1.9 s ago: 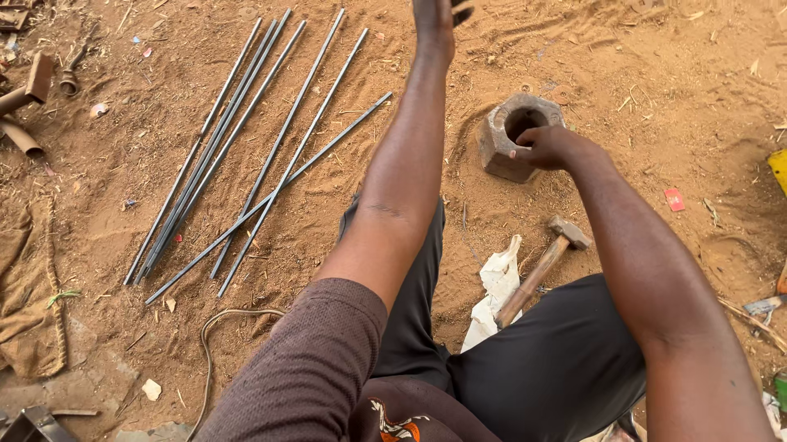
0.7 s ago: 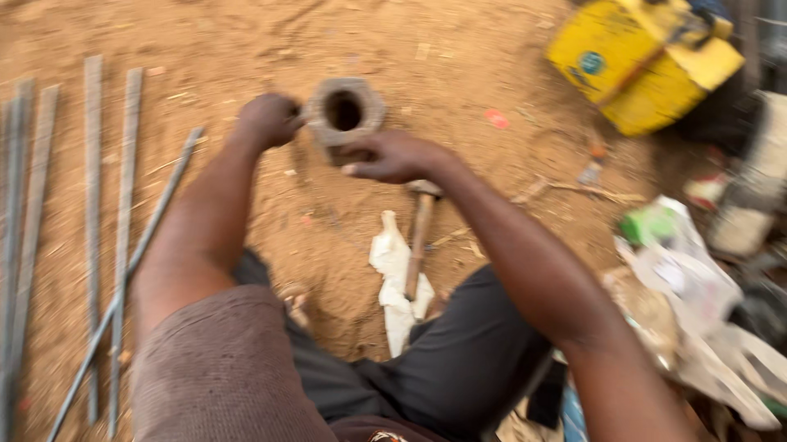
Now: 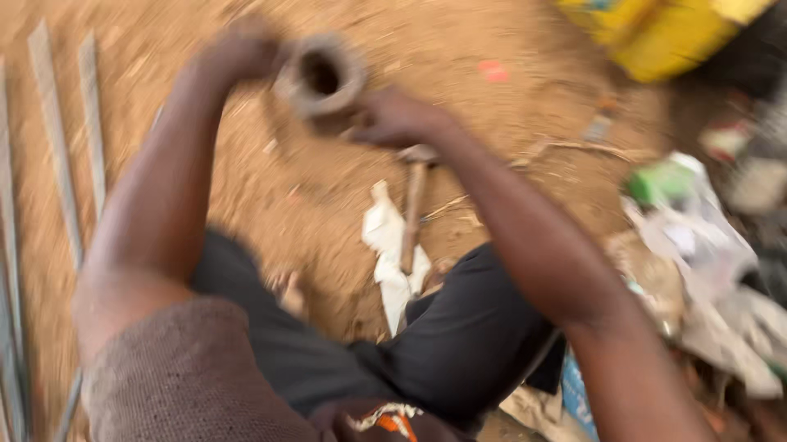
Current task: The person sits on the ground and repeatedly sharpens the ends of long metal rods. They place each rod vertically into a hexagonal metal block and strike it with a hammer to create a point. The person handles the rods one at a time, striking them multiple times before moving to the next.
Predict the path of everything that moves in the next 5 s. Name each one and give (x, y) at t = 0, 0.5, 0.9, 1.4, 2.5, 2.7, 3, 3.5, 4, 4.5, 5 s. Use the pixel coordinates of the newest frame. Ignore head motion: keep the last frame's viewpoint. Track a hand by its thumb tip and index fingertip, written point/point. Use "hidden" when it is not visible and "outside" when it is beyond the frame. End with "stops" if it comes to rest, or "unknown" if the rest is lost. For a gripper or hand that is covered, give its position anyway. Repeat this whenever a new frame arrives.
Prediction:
long square metal rod: (98, 196) (98, 196) (81, 267) (154, 190) (127, 156) (120, 160) (136, 149) (155, 158) (277, 97) (393, 59) hidden
left hand: (209, 118)/(206, 112) (103, 290)/(80, 293) (119, 308)/(109, 305) (164, 230)/(184, 212) (52, 183)/(98, 164) (52, 186)/(99, 163) (68, 174)/(116, 158) (206, 205)/(221, 204) (301, 160)/(313, 168) (368, 33)/(387, 43) unknown
right hand: (345, 140)/(347, 113) (363, 151)/(369, 128) (431, 146)/(433, 125) (324, 170)/(322, 142) (408, 159)/(412, 137) (389, 171)/(394, 149) (312, 198)/(316, 178) (328, 197)/(335, 184) (395, 191)/(402, 185) (411, 189)/(417, 186) (414, 190)/(420, 190)

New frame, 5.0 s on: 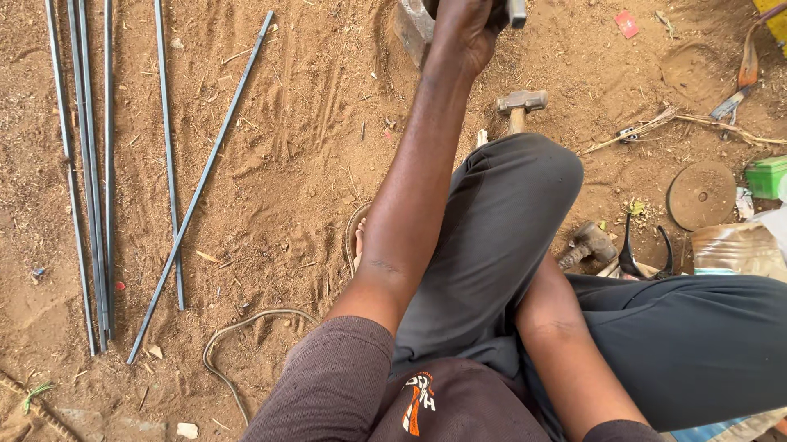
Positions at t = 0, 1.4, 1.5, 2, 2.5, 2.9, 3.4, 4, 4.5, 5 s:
long square metal rod: hidden (455, 33) (451, 45) (435, 84) (408, 128) (410, 143) (406, 143) (445, 14) outside outside
wooden-handled hammer: (518, 122) (507, 31) (510, 32) (511, 36) (503, 32) (487, 31) (490, 16) (508, 47) stops
right hand: (488, 156)/(492, 156) (493, 44)/(503, 41) (495, 41)/(510, 32) (497, 43)/(514, 31) (490, 39)/(505, 25) (480, 47)/(511, 18) (484, 25)/outside (497, 83)/(525, 51) (494, 87)/(524, 53) (491, 87)/(521, 55)

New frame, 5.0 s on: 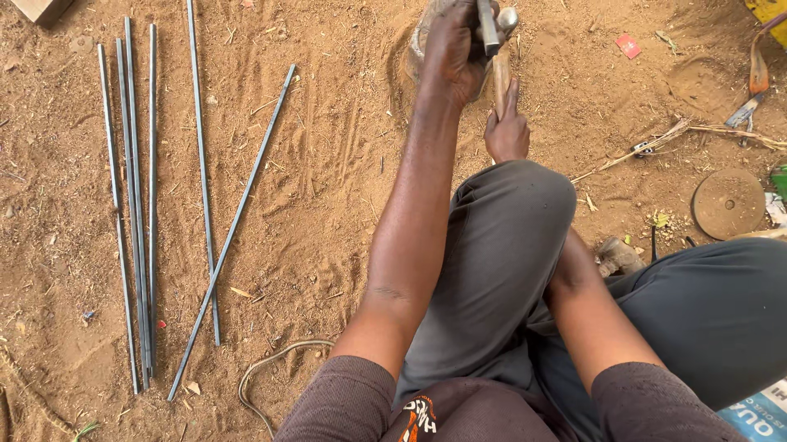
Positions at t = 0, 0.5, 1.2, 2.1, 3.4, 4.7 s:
long square metal rod: (486, 15) (478, 23) (475, 20) (449, 61) (449, 80) (423, 161)
wooden-handled hammer: (500, 77) (500, 80) (501, 79) (506, 73) (472, 63) (480, 37)
left hand: outside/(488, 3) (469, 3)/(485, 15) outside/(495, 2) (427, 157)/(438, 166) (434, 153)/(438, 159) (378, 335)/(384, 340)
right hand: (493, 113)/(518, 81) (491, 113)/(517, 83) (490, 114)/(517, 85) (494, 99)/(524, 70) (469, 93)/(492, 57) (476, 50)/(497, 10)

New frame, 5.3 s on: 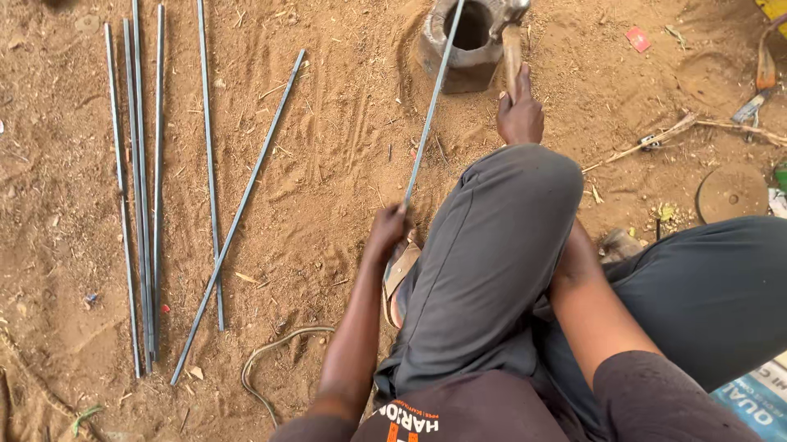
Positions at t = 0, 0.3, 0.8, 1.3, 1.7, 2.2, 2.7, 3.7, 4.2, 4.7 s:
long square metal rod: (440, 80) (463, 18) outside (478, 24) (453, 54) (459, 67) (457, 52) outside stops
wooden-handled hammer: (513, 64) (514, 61) (513, 65) (513, 70) (512, 60) (508, 48) (517, 47) (515, 57) stops
left hand: (407, 204)/(415, 211) (446, 83)/(470, 90) outside (469, 73)/(481, 78) (429, 161)/(431, 156) (428, 161)/(431, 152) (430, 145)/(432, 134) outside outside outside
right hand: (505, 95)/(530, 65) (507, 98)/(531, 62) (505, 101)/(530, 70) (505, 107)/(530, 74) (504, 89)/(532, 56) (498, 63)/(521, 22) (505, 64)/(533, 32) (508, 93)/(532, 59) stops

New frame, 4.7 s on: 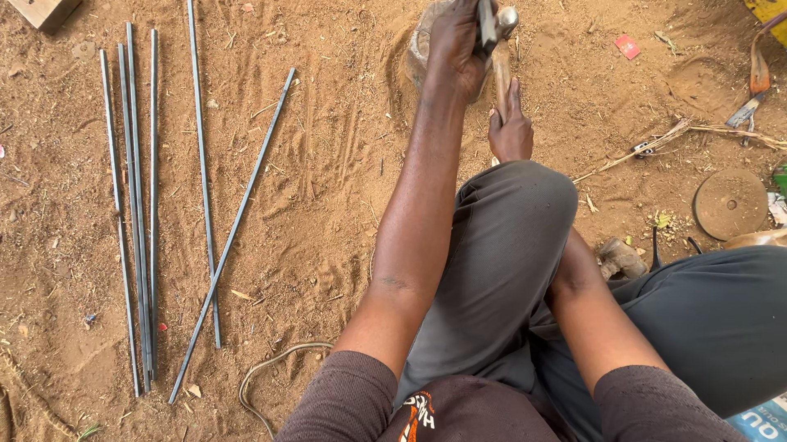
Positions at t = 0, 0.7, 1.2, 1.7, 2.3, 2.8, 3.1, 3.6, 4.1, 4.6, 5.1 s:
long square metal rod: (486, 15) (451, 66) (450, 86) (434, 153) (429, 177) (430, 169) (431, 116) (469, 48) (475, 48) (451, 67) (460, 76)
wooden-handled hammer: (502, 76) (500, 67) (503, 62) (498, 58) (493, 49) (502, 59) (501, 87) (504, 85) (504, 86) (497, 82) (486, 74)
left hand: outside/(488, 0) (438, 163)/(436, 160) (429, 191)/(428, 185) (389, 302)/(384, 293) (379, 353)/(376, 344) (381, 336)/(376, 327) (409, 233)/(408, 229) (460, 45)/(479, 51) (467, 48)/(485, 56) (440, 154)/(448, 147) (446, 153)/(455, 145)
right hand: (496, 113)/(520, 82) (493, 88)/(521, 54) (491, 77)/(519, 45) (492, 77)/(512, 43) (484, 53)/(496, 28) (494, 76)/(517, 44) (496, 115)/(520, 85) (497, 121)/(522, 85) (497, 120)/(521, 87) (489, 109)/(516, 75) (476, 89)/(503, 56)

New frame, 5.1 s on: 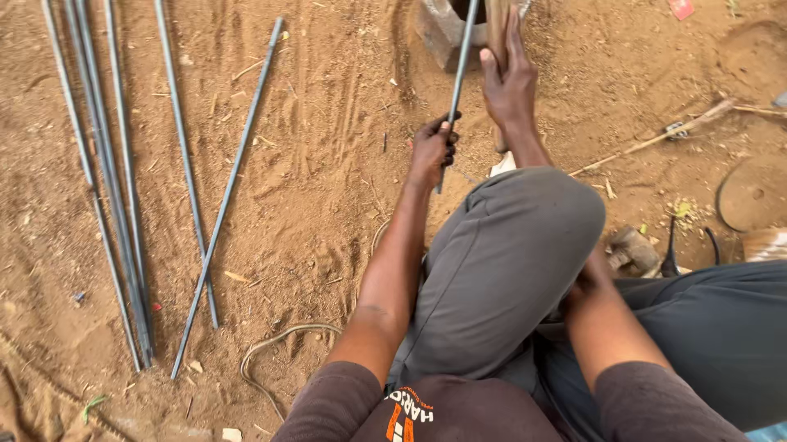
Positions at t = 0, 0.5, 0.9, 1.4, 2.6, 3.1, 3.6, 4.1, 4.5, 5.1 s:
long square metal rod: (467, 37) (459, 33) (456, 37) (457, 40) (454, 70) (454, 72) (469, 9) outside (463, 12) (431, 120)
wooden-handled hammer: (498, 37) (502, 35) (494, 35) (493, 34) (493, 27) (514, 31) (520, 41) (519, 64) (517, 45) (538, 10)
left hand: (447, 128)/(458, 118) (441, 125)/(454, 124) (439, 136)/(446, 137) (439, 138)/(438, 136) (423, 189)/(425, 189) (423, 192)/(432, 192) (455, 80)/(475, 91) outside (445, 127)/(450, 129) (384, 303)/(382, 305)
right hand: (486, 55)/(519, 16) (492, 53)/(522, 13) (489, 55)/(517, 14) (488, 58)/(514, 21) (490, 58)/(512, 12) (502, 55)/(535, 17) (512, 79)/(540, 39) (509, 85)/(536, 43) (510, 85)/(535, 46) (523, 25)/outside

